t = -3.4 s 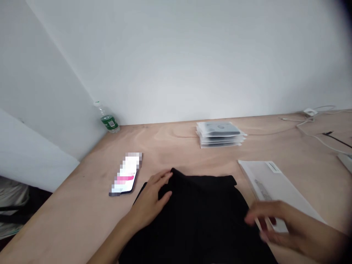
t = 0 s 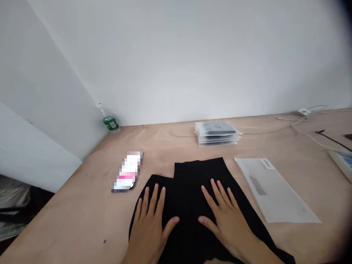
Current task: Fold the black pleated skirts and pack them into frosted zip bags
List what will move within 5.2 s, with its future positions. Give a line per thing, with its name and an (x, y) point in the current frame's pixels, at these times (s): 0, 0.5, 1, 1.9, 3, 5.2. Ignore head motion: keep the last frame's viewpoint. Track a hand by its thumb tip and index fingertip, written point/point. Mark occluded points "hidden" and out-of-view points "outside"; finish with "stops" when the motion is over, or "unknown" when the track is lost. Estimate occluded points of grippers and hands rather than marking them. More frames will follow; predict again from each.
frosted zip bag: (217, 128) (217, 128) (217, 128) (218, 134) (197, 212) (266, 183)
black skirt: hidden hidden hidden (218, 135) (196, 219) (190, 201)
left hand: (172, 216)/(165, 190) (192, 179)/(188, 166) unknown
right hand: (202, 218)/(203, 187) (194, 176)/(195, 163) (207, 170)/(212, 157) (229, 138)/(227, 137) (210, 186)/(219, 193) (272, 171)/(277, 170)

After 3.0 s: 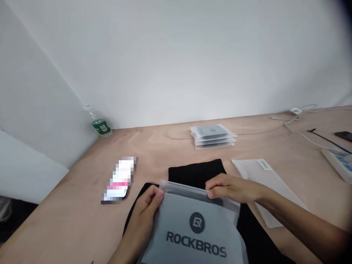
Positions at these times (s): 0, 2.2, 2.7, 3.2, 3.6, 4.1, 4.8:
frosted zip bag: (195, 229) (265, 187) (274, 186) stops
black skirt: (195, 233) (188, 213) (202, 212) (202, 220) (209, 225) (195, 231) (199, 210)
left hand: (166, 191)/(160, 206) (174, 210)/(179, 202) (186, 216)/(195, 210) (179, 227)/(188, 228) (179, 238)/(184, 226) unknown
right hand: (209, 195)/(218, 202) (271, 173)/(275, 171) (235, 193)/(235, 181) (222, 206)/(218, 188) (239, 210)/(235, 184) (250, 192)/(242, 178) (227, 168)/(225, 159)

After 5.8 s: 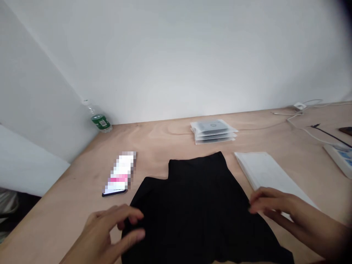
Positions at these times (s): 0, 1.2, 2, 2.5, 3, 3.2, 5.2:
frosted zip bag: (213, 126) (213, 126) (215, 130) (207, 222) (195, 221) (182, 215) (269, 183)
black skirt: hidden hidden (215, 130) (204, 227) (193, 225) (181, 218) (191, 203)
left hand: (141, 233)/(138, 221) (174, 213)/(164, 185) (195, 221)/(190, 192) (181, 172)/(183, 183) (174, 173)/(169, 185) (160, 171)/(155, 183) (173, 202)/(194, 199)
right hand: (261, 216)/(254, 223) (220, 204)/(215, 181) (222, 131)/(218, 130) (211, 193)/(212, 192) (195, 181)/(205, 190) (207, 187)/(216, 195) (263, 165)/(262, 159)

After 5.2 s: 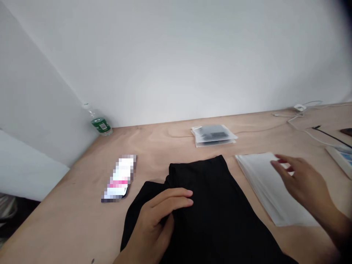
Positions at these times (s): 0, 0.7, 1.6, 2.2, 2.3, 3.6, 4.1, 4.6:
frosted zip bag: (272, 187) (285, 187) stops
black skirt: hidden (200, 218) (197, 227) (200, 210) (200, 209) (196, 227) (194, 229) (195, 235)
left hand: (174, 208)/(196, 205) (179, 213)/(172, 193) (152, 215)/(162, 198) (175, 168)/(172, 163) (175, 167)/(172, 162) outside/(143, 231) unknown
right hand: (266, 168)/(263, 162) (226, 196)/(215, 188) (243, 196)/(231, 178) (223, 166)/(227, 170) (224, 164)/(227, 169) (247, 246)/(226, 212) (220, 229)/(214, 230) (222, 221)/(213, 203)

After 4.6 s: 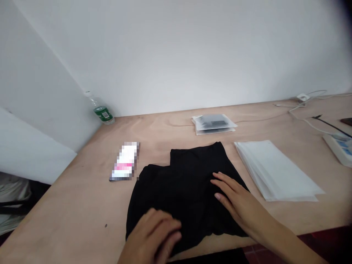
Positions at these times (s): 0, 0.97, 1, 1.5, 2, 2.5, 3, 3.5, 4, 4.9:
frosted zip bag: (213, 122) (213, 122) (213, 122) (213, 122) (212, 143) (209, 189) (204, 200) (175, 189) (192, 175) (220, 173)
black skirt: hidden hidden hidden hidden hidden (207, 192) (201, 205) (175, 193) (196, 178) (176, 166)
right hand: (217, 195)/(210, 182) (194, 157)/(202, 145) (196, 156)/(204, 145) (208, 139)/(213, 130) unknown

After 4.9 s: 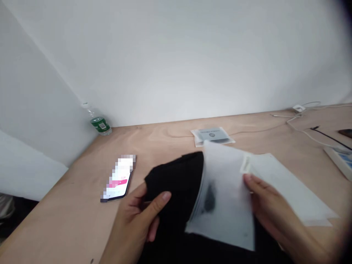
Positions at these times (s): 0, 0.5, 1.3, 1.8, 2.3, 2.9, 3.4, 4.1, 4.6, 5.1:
frosted zip bag: (224, 197) (246, 193) (290, 187) stops
black skirt: (176, 191) (187, 212) (204, 215) (213, 224) (200, 230) (202, 216) (198, 213) (200, 213) (201, 217) (201, 220)
left hand: (169, 194)/(167, 194) (167, 206)/(180, 200) (173, 205)/(172, 202) (188, 234)/(190, 219) (153, 222)/(158, 211) (177, 182)/(181, 183) (175, 167)/(171, 176) (153, 209)/(156, 205) unknown

